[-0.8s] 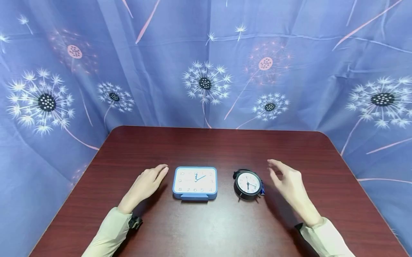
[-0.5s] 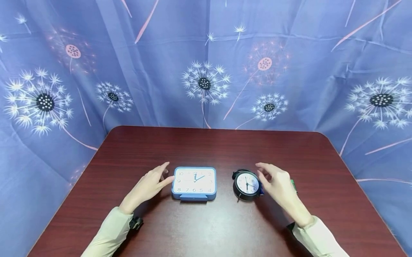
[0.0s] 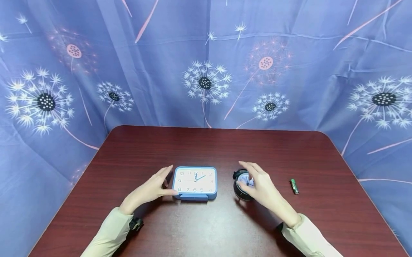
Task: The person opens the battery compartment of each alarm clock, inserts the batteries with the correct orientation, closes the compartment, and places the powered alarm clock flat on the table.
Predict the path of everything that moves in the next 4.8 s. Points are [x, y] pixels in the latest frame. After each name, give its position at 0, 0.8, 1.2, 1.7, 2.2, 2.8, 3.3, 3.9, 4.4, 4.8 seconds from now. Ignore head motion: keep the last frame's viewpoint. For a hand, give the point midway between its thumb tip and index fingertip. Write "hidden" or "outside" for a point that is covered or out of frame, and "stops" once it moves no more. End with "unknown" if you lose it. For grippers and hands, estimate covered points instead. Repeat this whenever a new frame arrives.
right hand: [241, 172] [223, 182] [217, 183] [213, 181] stops

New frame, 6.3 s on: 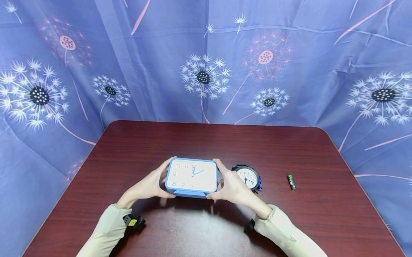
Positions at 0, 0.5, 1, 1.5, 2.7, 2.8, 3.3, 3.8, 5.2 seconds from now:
blue rectangular alarm clock: [191, 177] [191, 175] [190, 174] [189, 172] [188, 168] [188, 167] [186, 165] [187, 165] [190, 176]
left hand: [178, 176] [176, 175] [175, 173] [176, 172] [182, 171] [182, 171] [188, 178] [191, 174] [189, 177]
right hand: [212, 177] [211, 177] [211, 176] [209, 175] [205, 176] [205, 176] [203, 176] [205, 174] [204, 162]

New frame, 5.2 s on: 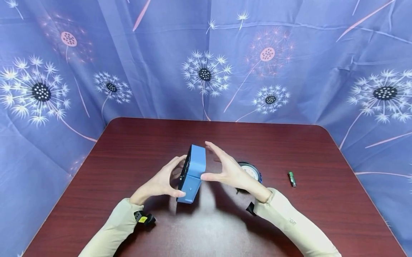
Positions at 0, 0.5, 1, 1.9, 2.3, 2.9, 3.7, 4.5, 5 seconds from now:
left hand: [190, 174] [192, 178] [191, 178] [191, 178] [191, 178] [188, 172] [178, 174] stops
right hand: [206, 159] [204, 166] [204, 169] [206, 176] [207, 177] [208, 176] [208, 175] [209, 176] [208, 178]

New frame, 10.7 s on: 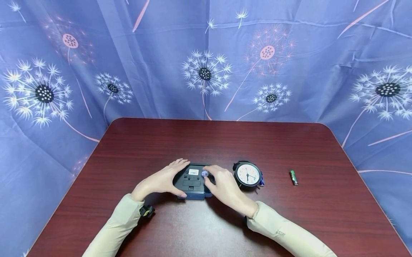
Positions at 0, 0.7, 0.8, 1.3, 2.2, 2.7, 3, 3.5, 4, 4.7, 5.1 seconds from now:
right hand: [206, 173] [201, 179] [199, 180] [195, 183] stops

